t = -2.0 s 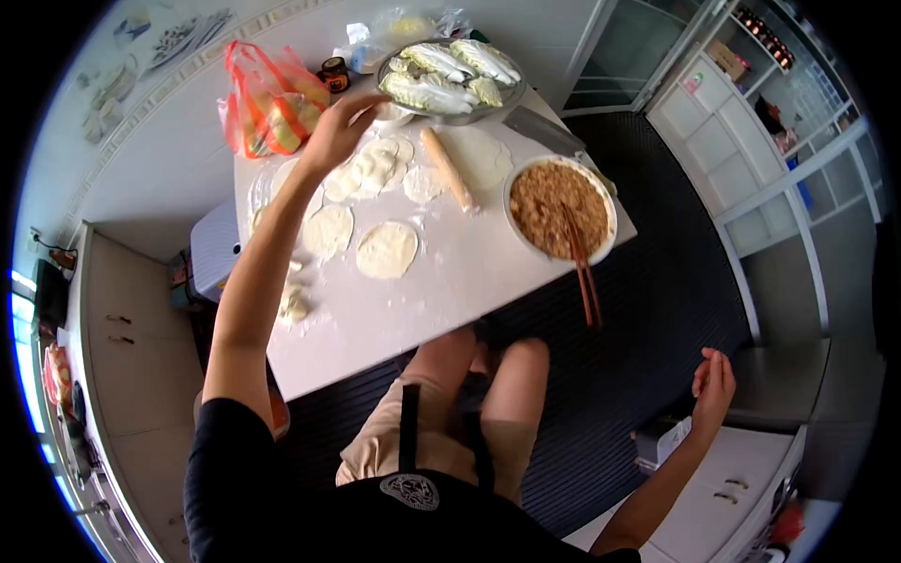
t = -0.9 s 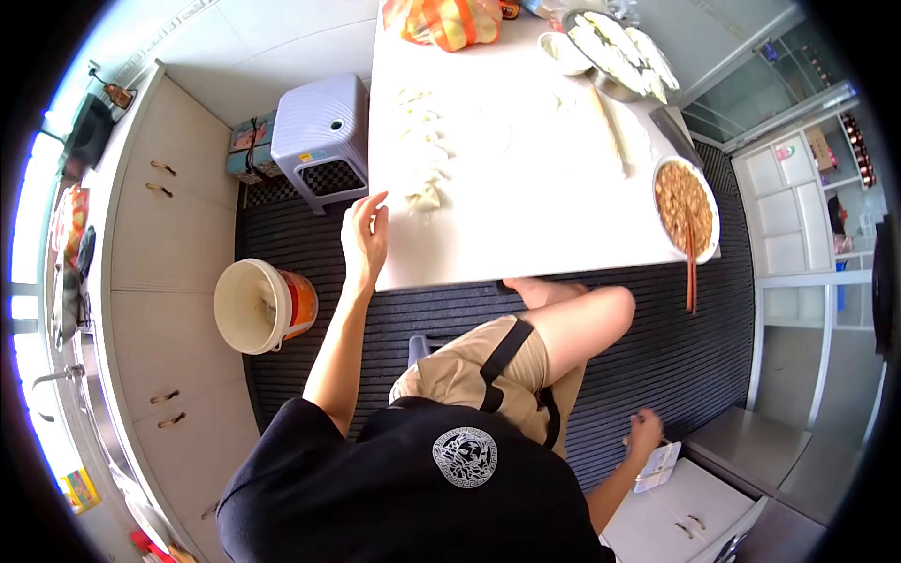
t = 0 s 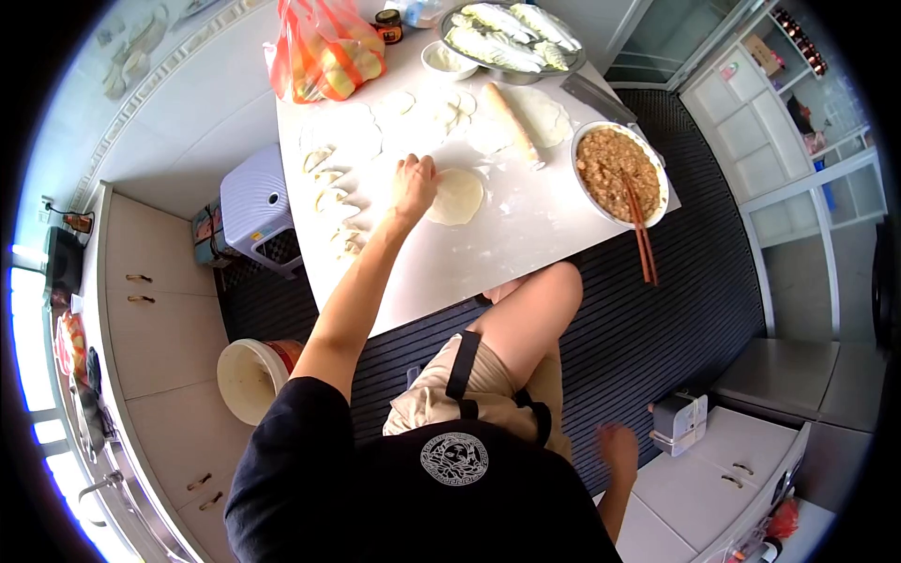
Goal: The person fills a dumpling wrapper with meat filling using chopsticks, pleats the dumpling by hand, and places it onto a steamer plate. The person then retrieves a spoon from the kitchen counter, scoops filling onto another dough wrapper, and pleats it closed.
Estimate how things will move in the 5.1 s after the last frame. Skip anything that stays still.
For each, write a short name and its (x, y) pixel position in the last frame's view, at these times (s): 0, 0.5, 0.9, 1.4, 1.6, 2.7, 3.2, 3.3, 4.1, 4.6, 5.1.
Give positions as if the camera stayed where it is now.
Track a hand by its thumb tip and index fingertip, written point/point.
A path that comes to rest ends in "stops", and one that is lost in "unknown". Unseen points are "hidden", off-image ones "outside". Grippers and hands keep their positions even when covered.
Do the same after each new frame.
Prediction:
round dumpling wrapper: (455, 197) (496, 219) (443, 212) (439, 211) (441, 218) hidden (458, 257) (457, 252) (491, 231) (504, 213) (513, 189)
pair of brown wooden chopsticks: (641, 232) (641, 232) (641, 232) (641, 232) (641, 232) (641, 232) (641, 232) (641, 232) (658, 245) (643, 241) (627, 230)
left hand: (439, 176)/(432, 171) (497, 237)/(501, 228) (409, 193)/(454, 181) (402, 189)/(441, 182) (405, 195)/(441, 187) (446, 224)/(476, 224) (430, 229)/(467, 224) (412, 235)/(450, 227) (474, 219)/(488, 208) (476, 188)/(503, 189) (480, 162)/(513, 165)
right hand: (600, 429)/(607, 429) (520, 203)/(488, 210) (446, 224)/(458, 187) (595, 197)/(580, 199) (595, 198)/(579, 198) (407, 125)/(415, 130) (547, 129)/(532, 116) (685, 226)/(669, 229) (637, 218)/(638, 212) (646, 220)/(639, 223) (644, 214)/(633, 213)

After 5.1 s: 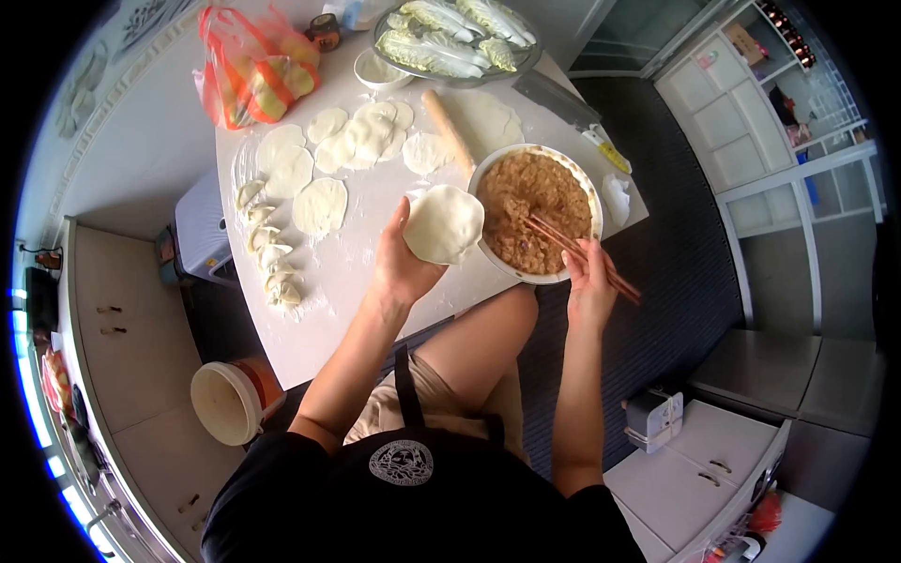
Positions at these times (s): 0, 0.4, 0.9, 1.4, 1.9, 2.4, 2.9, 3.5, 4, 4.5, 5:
round dumpling wrapper: (443, 225) (474, 212) (484, 221) (425, 233) (439, 219) (500, 216) (500, 225) (490, 226) (436, 219) (438, 219) (491, 218)
pair of brown wooden chopsticks: (581, 256) (573, 266) (534, 294) (586, 265) (573, 251) (544, 273) (544, 305) (568, 299) (610, 301) (574, 266) (580, 286)
left hand: (403, 199)/(444, 195) (427, 181)/(479, 180) (439, 191)/(497, 187) (377, 213)/(429, 202) (392, 195)/(441, 187) (447, 184)/(505, 183) (448, 196)/(508, 192) (433, 195)/(498, 190) (383, 197)/(439, 183) (386, 197)/(441, 183) (440, 186)/(498, 182)
right hand: (599, 244)/(587, 241) (580, 272)/(576, 262) (527, 316)/(534, 304) (580, 251)/(579, 244) (595, 246)/(583, 239) (544, 298)/(550, 284) (538, 326)/(544, 310) (580, 311)/(577, 299) (616, 281)/(607, 277) (594, 256)/(583, 251) (583, 293)/(586, 283)

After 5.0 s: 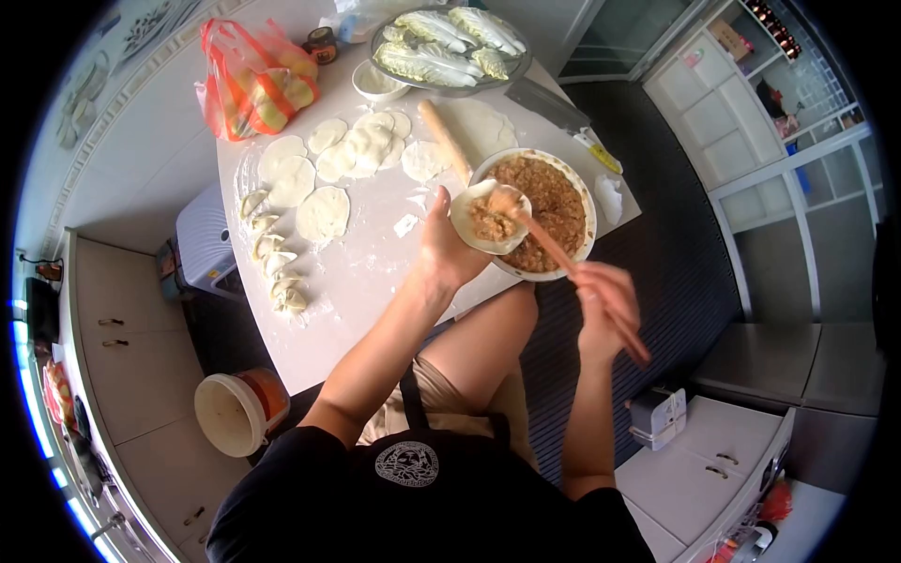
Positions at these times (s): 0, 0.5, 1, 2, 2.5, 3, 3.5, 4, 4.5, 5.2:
round dumpling wrapper: (490, 218) (492, 220) (493, 222) (453, 247) (415, 274) (414, 278) (416, 289) (417, 299) (421, 311) (428, 327)
pair of brown wooden chopsticks: (577, 276) (586, 288) (598, 269) (551, 274) (519, 278) stops
right hand: (580, 283)/(582, 273) (594, 292)/(592, 282) (635, 266)/(613, 257) (508, 280)/(508, 261) (456, 302)/(470, 280) (452, 297)/(462, 286) (456, 305)/(465, 297) (464, 313)/(472, 305) (467, 323)/(477, 313) (467, 330)/(473, 327)

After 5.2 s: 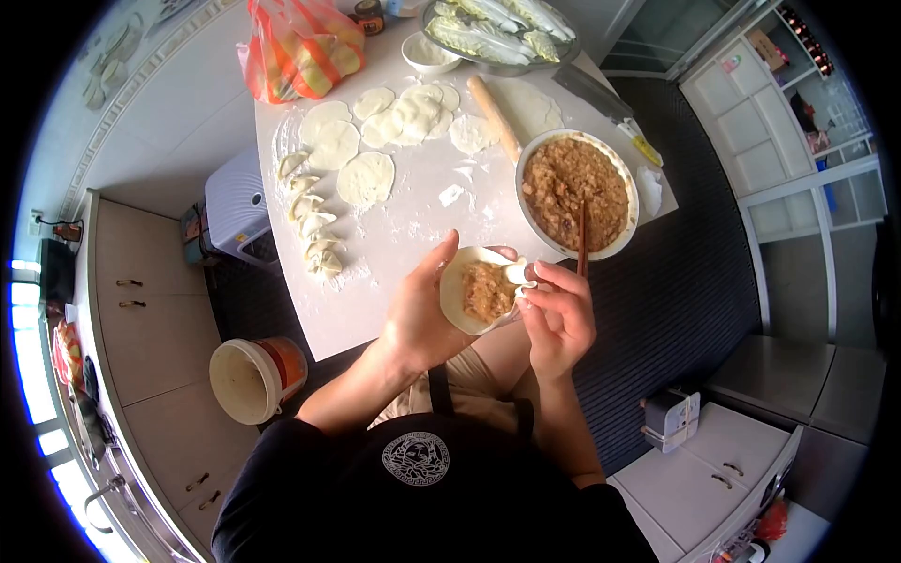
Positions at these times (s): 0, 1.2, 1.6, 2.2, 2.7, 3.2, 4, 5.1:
round dumpling wrapper: (481, 290) (489, 303) (495, 303) (497, 307) (499, 305) (504, 306) (507, 306) (517, 318)
left hand: (446, 235)/(508, 250) (485, 278)/(517, 277) (508, 294)/(518, 282) (509, 294)/(526, 287) (507, 286)/(521, 286) (520, 297)/(524, 291) (520, 301)/(525, 293) (528, 308)/(537, 301)
right hand: (519, 297)/(527, 294) (526, 309)/(531, 301) (524, 312)/(529, 304) (531, 314)/(535, 307) (529, 310)/(535, 294) (531, 314)/(536, 298) (531, 310)/(537, 297) (540, 317)/(546, 309)

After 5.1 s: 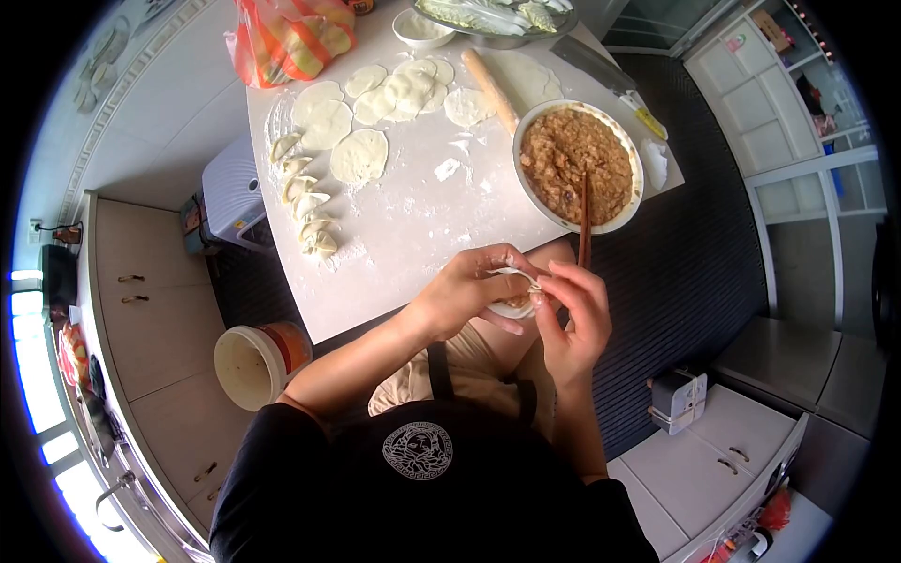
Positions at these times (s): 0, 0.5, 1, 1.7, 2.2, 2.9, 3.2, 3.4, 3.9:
round dumpling wrapper: (514, 294) (513, 289) (517, 293) (511, 292) (511, 292) (500, 280) stops
left hand: (526, 283)/(536, 277) (516, 271)/(524, 264) (522, 279)/(533, 268) (509, 277)/(519, 269) (516, 282)/(524, 270) (488, 265)/(506, 248) (493, 265)/(503, 254) (501, 264)/(507, 259) (508, 267)/(514, 264)
right hand: (539, 293)/(544, 285) (538, 294)/(543, 286) (543, 294)/(546, 284) (535, 294)/(538, 284) (535, 294)/(538, 280) (525, 279)/(528, 268) stops

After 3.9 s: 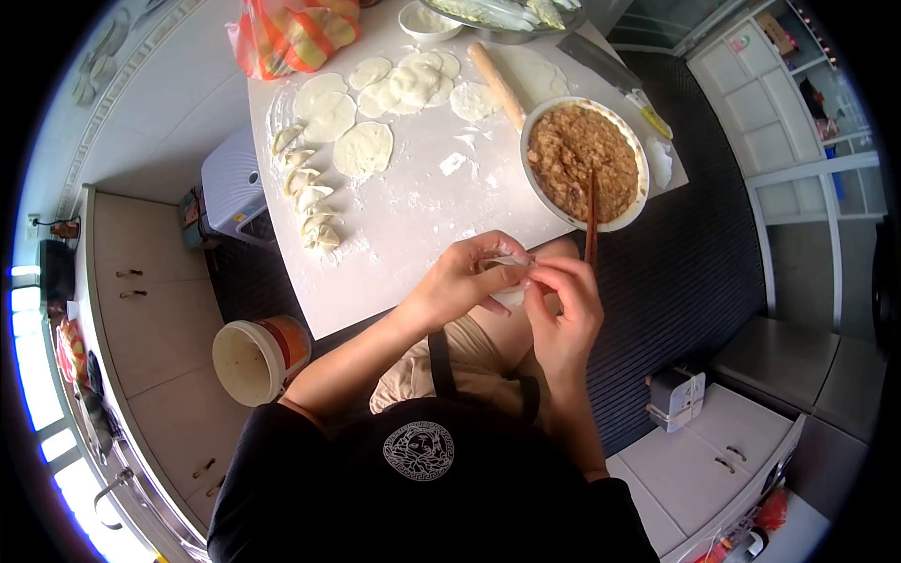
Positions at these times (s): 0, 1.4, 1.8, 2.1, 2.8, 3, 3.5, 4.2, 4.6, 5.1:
left hand: (518, 263)/(523, 261) (493, 269)/(511, 239) (495, 261)/(515, 244) (503, 260)/(520, 250) (496, 264)/(516, 246) (501, 271)/(518, 251) (504, 273)/(523, 253) (494, 271)/(521, 252) (479, 260)/(517, 257) (484, 265)/(517, 263)
right hand: (531, 279)/(535, 267) (519, 280)/(526, 259) (524, 279)/(526, 265) (521, 281)/(522, 270) (538, 277)/(541, 266) (533, 278)/(536, 266) (521, 285)/(523, 273) (524, 286)/(527, 274) (519, 287)/(524, 276) (523, 300)/(525, 291)

